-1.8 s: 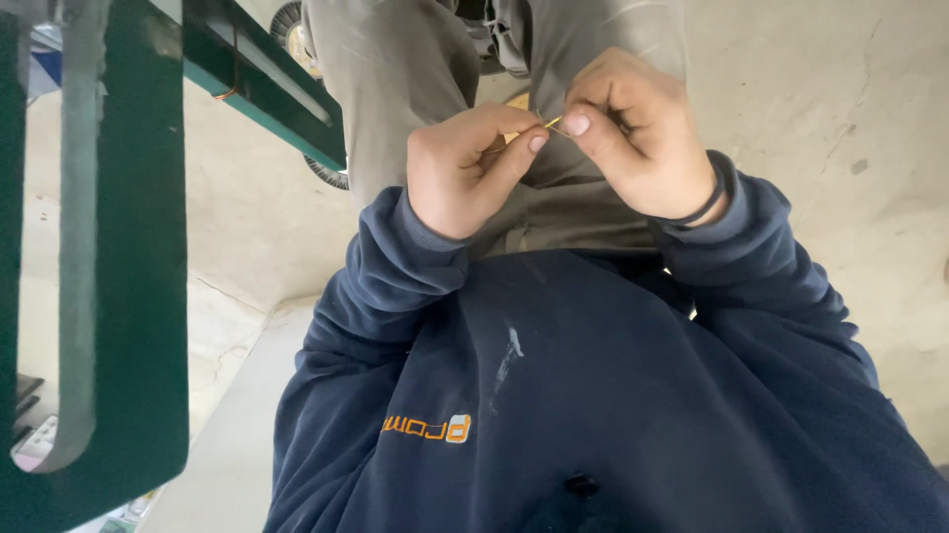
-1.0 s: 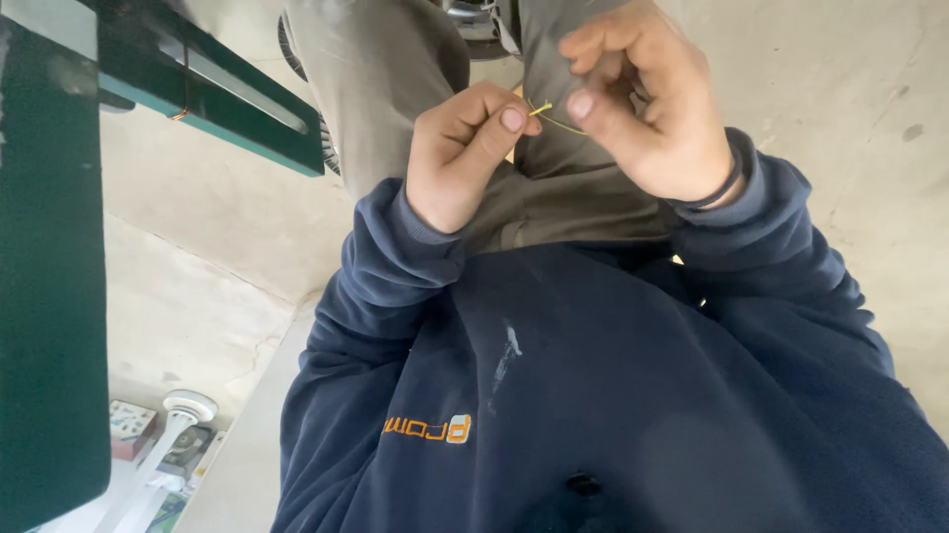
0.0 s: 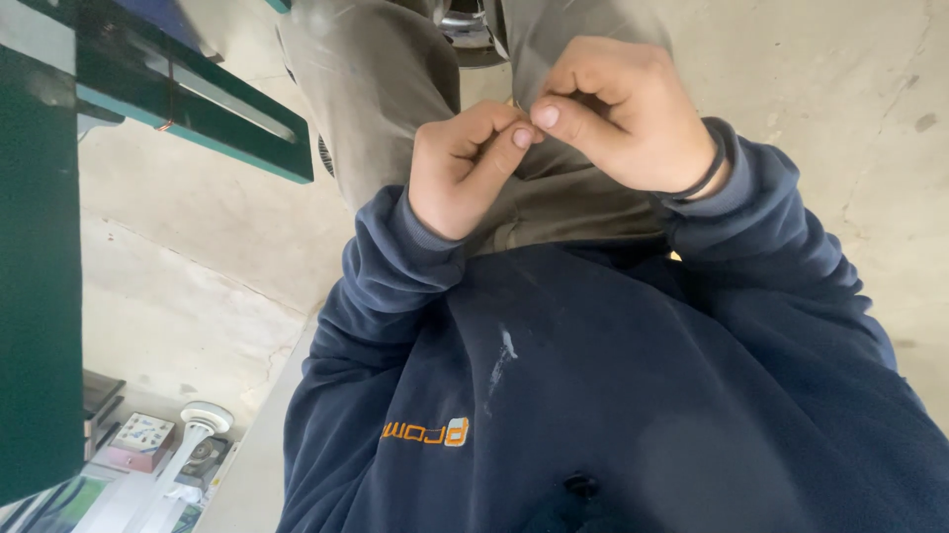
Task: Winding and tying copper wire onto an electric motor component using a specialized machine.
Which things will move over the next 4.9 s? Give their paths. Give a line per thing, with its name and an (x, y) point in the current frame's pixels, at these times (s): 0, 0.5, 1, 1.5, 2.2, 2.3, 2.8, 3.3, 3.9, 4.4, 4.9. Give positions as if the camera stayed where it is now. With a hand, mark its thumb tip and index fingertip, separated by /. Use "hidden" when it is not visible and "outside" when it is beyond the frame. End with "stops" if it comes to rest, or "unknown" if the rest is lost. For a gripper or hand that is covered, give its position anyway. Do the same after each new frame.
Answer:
yellow tying string: (529, 121) (537, 115) (531, 117) (533, 129) (530, 127) (531, 127) (528, 137) (516, 146) (404, 203) (532, 179) (384, 178)
yellow tying string: hidden hidden hidden hidden hidden hidden hidden (537, 128) (588, 53) (530, 90) (587, 34)
left hand: (524, 129)/(532, 132) (517, 127)/(529, 126) (521, 125)/(518, 109) (523, 132)/(522, 123) (525, 140)/(520, 111) (521, 135)/(516, 114) (515, 139)/(513, 131) (495, 157)/(493, 150) (302, 296)/(296, 274) (553, 206)/(542, 129) (358, 178)/(377, 151)
right hand: (540, 110)/(557, 112) (554, 114)/(559, 102) (541, 121)/(550, 113) (537, 130)/(549, 124) (540, 131)/(549, 122) (542, 129)/(549, 120) (546, 135)/(549, 131) (556, 123)/(564, 115) (686, 11)/(680, 9) (590, 157)/(596, 154) (711, 24)/(690, 8)

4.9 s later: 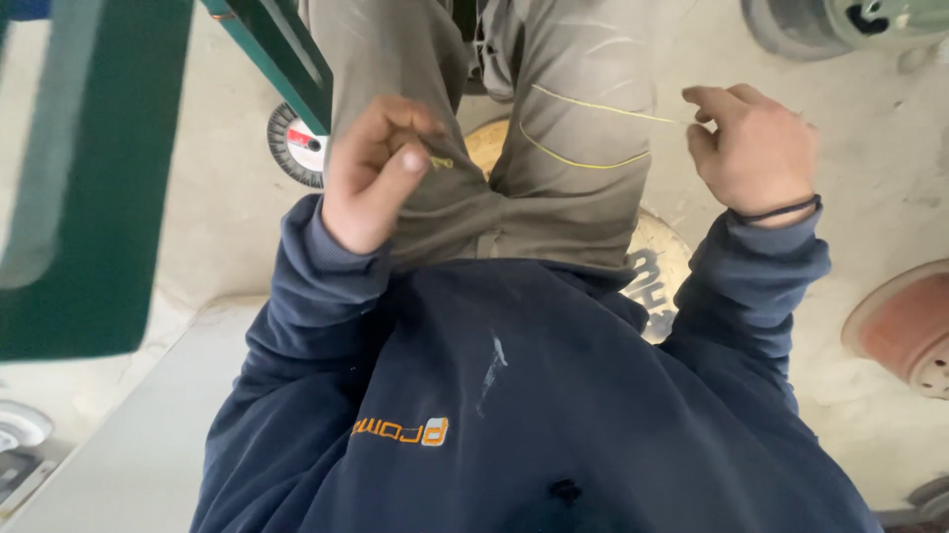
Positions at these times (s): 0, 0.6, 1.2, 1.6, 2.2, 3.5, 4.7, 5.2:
yellow tying string: (440, 161) (436, 167) (486, 175) (401, 153) (417, 178) (463, 160) hidden outside
left hand: (427, 152)/(433, 137) (356, 154)/(414, 121) (421, 176)/(430, 129) (416, 189)/(408, 132) (407, 207)/(418, 190) (302, 237)/(330, 186) unknown
right hand: (703, 123)/(691, 106) (714, 85)/(684, 65) (489, 169)/(494, 101) (421, 164)/(414, 141) (454, 191)/(418, 121) (468, 162)/(476, 148) outside outside

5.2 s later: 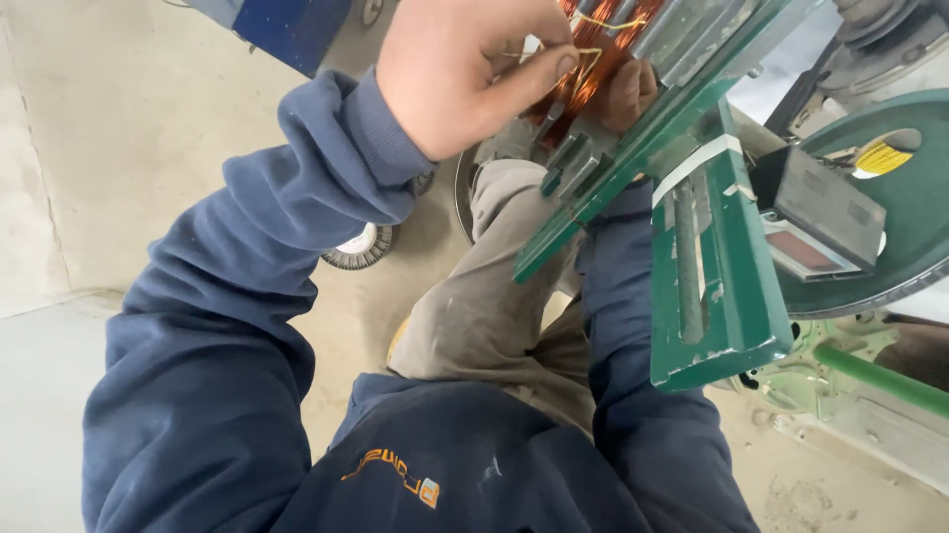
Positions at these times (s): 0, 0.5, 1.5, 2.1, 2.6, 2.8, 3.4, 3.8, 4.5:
yellow tying string: (581, 56) (597, 46) (637, 18) (642, 55) (584, 76) (602, 82) (669, 134) (581, 78) (574, 128)
left hand: (559, 57)/(551, 51) (572, 98)/(584, 77) (620, 72)/(606, 55) (624, 96)/(605, 75) (511, 96)/(521, 63) (490, 118)/(496, 102) (617, 132)/(644, 112) (592, 113)/(607, 106) (582, 100)/(596, 100)
right hand: (621, 75)/(594, 53) (603, 87)/(581, 70) (644, 370)/(632, 344) (697, 90)/outside (724, 121)/(725, 79) (744, 126)/(735, 82) (762, 173)/(703, 121) (675, 118)/outside (642, 121)/(640, 53)

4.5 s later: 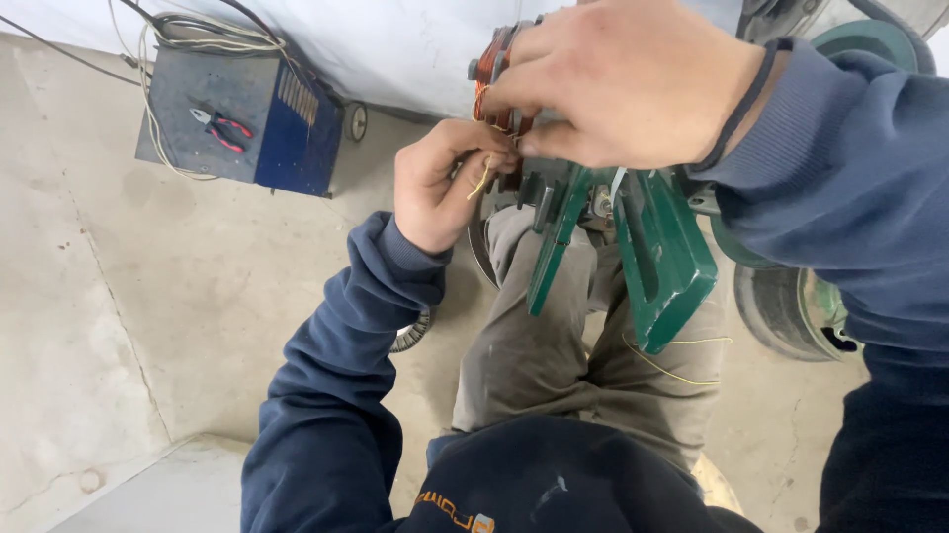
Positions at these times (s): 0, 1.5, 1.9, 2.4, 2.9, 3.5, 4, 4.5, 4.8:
yellow tying string: (483, 175) (491, 130) (496, 124) (498, 125) (501, 127) (486, 136) (487, 117) (499, 112) (490, 139)
left hand: (489, 150)/(499, 146) (514, 142)/(511, 114) (445, 120)/(460, 117) (494, 140)/(498, 116) (485, 141)/(488, 133) (481, 145)/(481, 130) (497, 160)/(501, 150) (493, 187)/(509, 180) (490, 142)/(482, 134)
right hand: (521, 152)/(493, 108) (531, 155)/(530, 126) (550, 148)/(548, 122) (498, 146)/(490, 123) (505, 147)/(491, 110) (507, 136)/(520, 111) (522, 156)/(538, 122) unknown

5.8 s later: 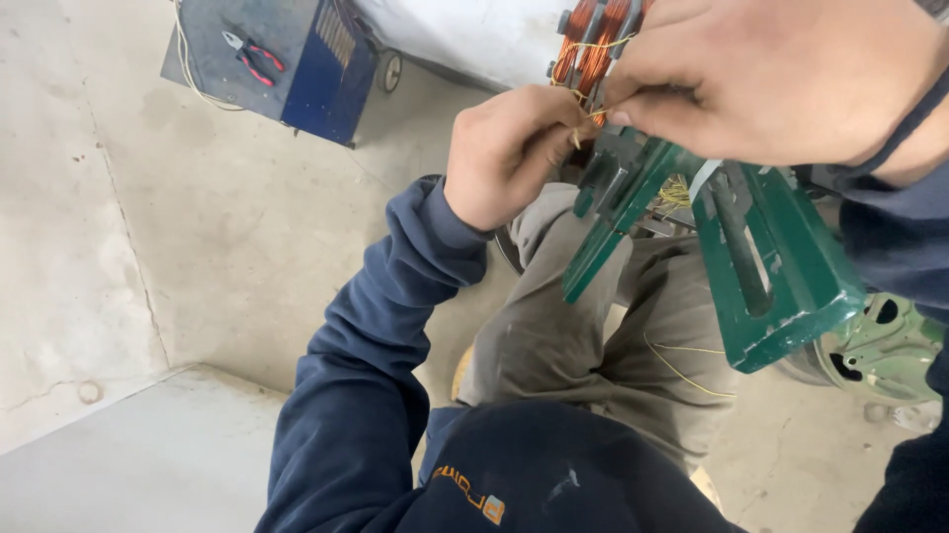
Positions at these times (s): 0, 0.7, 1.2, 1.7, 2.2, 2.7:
yellow tying string: (587, 116) (583, 122) (570, 96) (596, 100) hidden hidden
green winding fixture with copper coils: (675, 170) (675, 170) (675, 170) (675, 170) (637, 224) (680, 282)
left hand: (569, 128)/(572, 116) (565, 142)/(575, 128) (579, 167)/(603, 152) (589, 176)/(602, 164) (541, 258)/(571, 268) (575, 315)/(595, 249)
right hand: (632, 118)/(619, 84) (605, 111)/(586, 90) (621, 120)/(620, 85) (662, 54)/(678, 38) (852, 353)/(853, 346) (756, 367)/(769, 350)

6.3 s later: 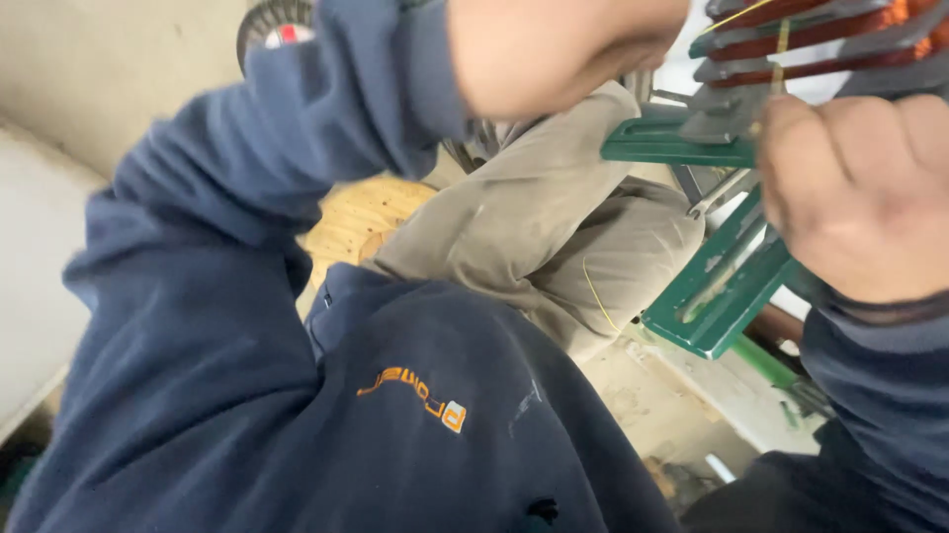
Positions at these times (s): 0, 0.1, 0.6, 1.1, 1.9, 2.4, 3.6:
yellow tying string: (781, 37) (762, 47) (737, 66) (712, 68) (716, 66) (746, 55) (737, 85)
left hand: (652, 77)/(679, 59) (665, 101)/(670, 79) (712, 118)/(744, 103) (698, 95)/(726, 96) (694, 75)/(737, 78) outside (746, 119)/(771, 113)
right hand: (808, 136)/(786, 119) (772, 142)/(764, 103) (766, 143)/(762, 127) (827, 116)/(832, 92) (816, 114)/(837, 121) (825, 173)/(845, 204) (835, 163)/(855, 138)

